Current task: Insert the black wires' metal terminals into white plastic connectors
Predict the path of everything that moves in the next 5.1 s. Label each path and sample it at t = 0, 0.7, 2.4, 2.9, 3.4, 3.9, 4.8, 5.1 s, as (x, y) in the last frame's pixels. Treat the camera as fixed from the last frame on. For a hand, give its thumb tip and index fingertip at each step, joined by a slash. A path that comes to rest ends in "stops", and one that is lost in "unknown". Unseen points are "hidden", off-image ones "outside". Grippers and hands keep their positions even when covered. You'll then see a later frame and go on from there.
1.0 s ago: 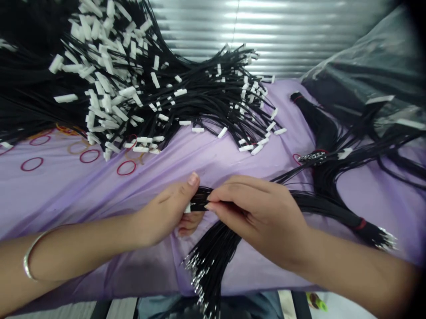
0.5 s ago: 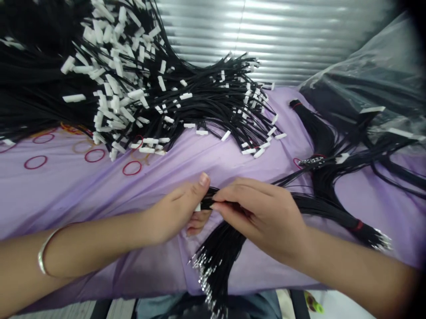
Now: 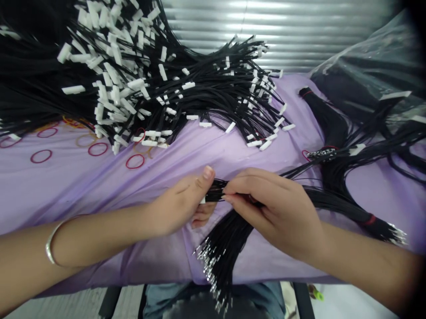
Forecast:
black wire harness with wide white connector: (214, 191) (215, 194) (210, 173) (209, 179) (212, 190) stops
single black wire with metal terminals: hidden hidden (210, 208) (223, 202) (221, 188) (219, 188) (219, 190) (218, 192)
left hand: (217, 166)/(201, 209) (215, 169)/(206, 219) (194, 144)/(194, 198) (197, 151)/(197, 202) (207, 160)/(201, 214) (209, 164)/(200, 212) (207, 163)/(201, 214) (205, 162)/(200, 214)
right hand: (230, 196)/(225, 200) (223, 194)/(217, 196) (222, 206)/(221, 211) (231, 198)/(234, 206) (229, 192)/(240, 203) (226, 191)/(236, 202) (227, 192)/(232, 202) (227, 194)/(234, 204)

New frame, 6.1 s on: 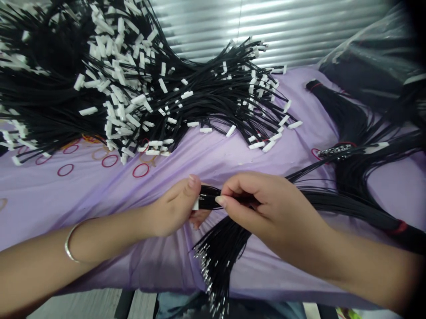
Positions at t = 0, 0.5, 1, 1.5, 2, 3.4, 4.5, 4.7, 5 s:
left hand: (194, 171)/(199, 222) (198, 174)/(200, 223) (190, 170)/(198, 223) (188, 159)/(197, 221) (186, 160)/(201, 217) (199, 156)/(205, 200) (206, 161)/(210, 201) stops
right hand: (221, 198)/(225, 213) (219, 200)/(222, 210) (221, 201)/(224, 212) (218, 198)/(219, 208) (214, 194)/(215, 203) (213, 191)/(211, 199) (219, 183)/(222, 191) (216, 181)/(219, 189) (221, 184)/(223, 190)

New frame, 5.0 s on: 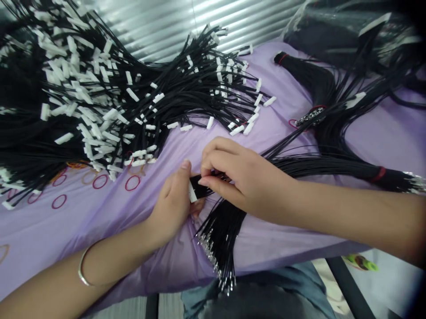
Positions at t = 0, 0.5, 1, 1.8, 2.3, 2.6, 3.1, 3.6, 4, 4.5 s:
black wire harness with wide white connector: (199, 187) (195, 186) (200, 185) (197, 182) (198, 181) (196, 180) (191, 179) (194, 183) (194, 184) (193, 174)
left hand: (186, 160)/(199, 197) (184, 161)/(201, 195) (178, 162)/(197, 208) (183, 158)/(193, 203) (182, 159)/(191, 205) (178, 153)/(188, 202) (173, 150)/(186, 202) (179, 157)/(192, 206) (182, 160)/(193, 204) (177, 147)/(181, 194)
right hand: (203, 176)/(206, 182) (209, 180)/(208, 186) (211, 177)/(210, 182) (212, 179)/(213, 183) (211, 176)/(212, 179) (214, 168)/(213, 175) (210, 176)/(210, 182) (206, 181)/(209, 192) (203, 182)/(207, 191) (216, 205)/(221, 212)

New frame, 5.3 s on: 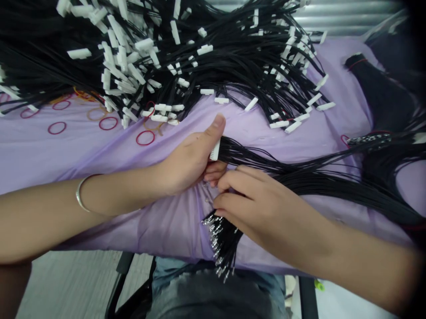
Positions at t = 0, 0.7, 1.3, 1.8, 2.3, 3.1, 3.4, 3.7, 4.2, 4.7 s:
single black wire with metal terminals: hidden hidden hidden (218, 201) (280, 212) (298, 204) (296, 206) (288, 206) (283, 213) (270, 222)
left hand: (222, 114)/(211, 170) (222, 118)/(211, 172) (231, 114)/(211, 171) (221, 112)/(210, 171) (223, 116)/(211, 171) (229, 124)/(214, 180) (230, 124)/(215, 180) (228, 125)/(215, 180) (230, 123)/(218, 180) (236, 129)/(220, 183)
right hand: (221, 207)/(221, 212) (233, 188)/(231, 195) (229, 196)/(225, 202) (232, 195)/(225, 200) (245, 178)/(249, 189) (251, 156)/(256, 169) (253, 153)/(263, 173) (252, 155)/(258, 170) (250, 158)/(254, 167) (243, 161)/(246, 171)

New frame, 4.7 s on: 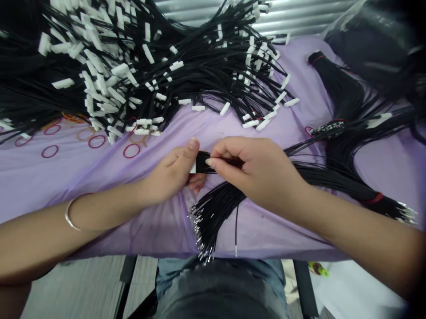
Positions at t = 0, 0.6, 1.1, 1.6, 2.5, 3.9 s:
black wire harness with wide white connector: (202, 162) (205, 169) (207, 158) (224, 160) (375, 70) outside
left hand: (198, 136)/(196, 184) (203, 142)/(199, 191) (196, 127)/(190, 177) (200, 134)/(195, 167) (224, 197)/(238, 157) (218, 267)/(243, 210)
right hand: (212, 162)/(216, 170) (215, 163)/(218, 173) (224, 149)/(220, 144) (252, 182)/(245, 178) outside outside

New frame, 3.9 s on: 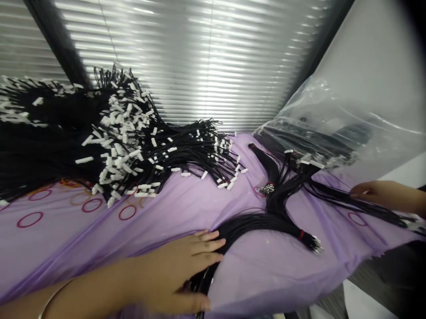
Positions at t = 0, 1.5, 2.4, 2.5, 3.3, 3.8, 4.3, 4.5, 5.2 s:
black wire harness with small white connectors: hidden hidden hidden hidden (209, 203) (210, 182) (205, 190) (208, 188) (205, 180)
left hand: (213, 318)/(227, 259) (206, 286)/(211, 289) (217, 283)/(218, 275) (215, 286)/(218, 281) (187, 206)/(186, 227) (187, 191)/(174, 221) (174, 179)/(166, 208) (172, 181)/(170, 214) (177, 198)/(176, 229)
right hand: (346, 184)/(359, 190) (186, 158)/(190, 153) (179, 137)/(183, 133) (184, 131)/(188, 127) (226, 200)/(222, 186) (228, 176)/(225, 156) unknown

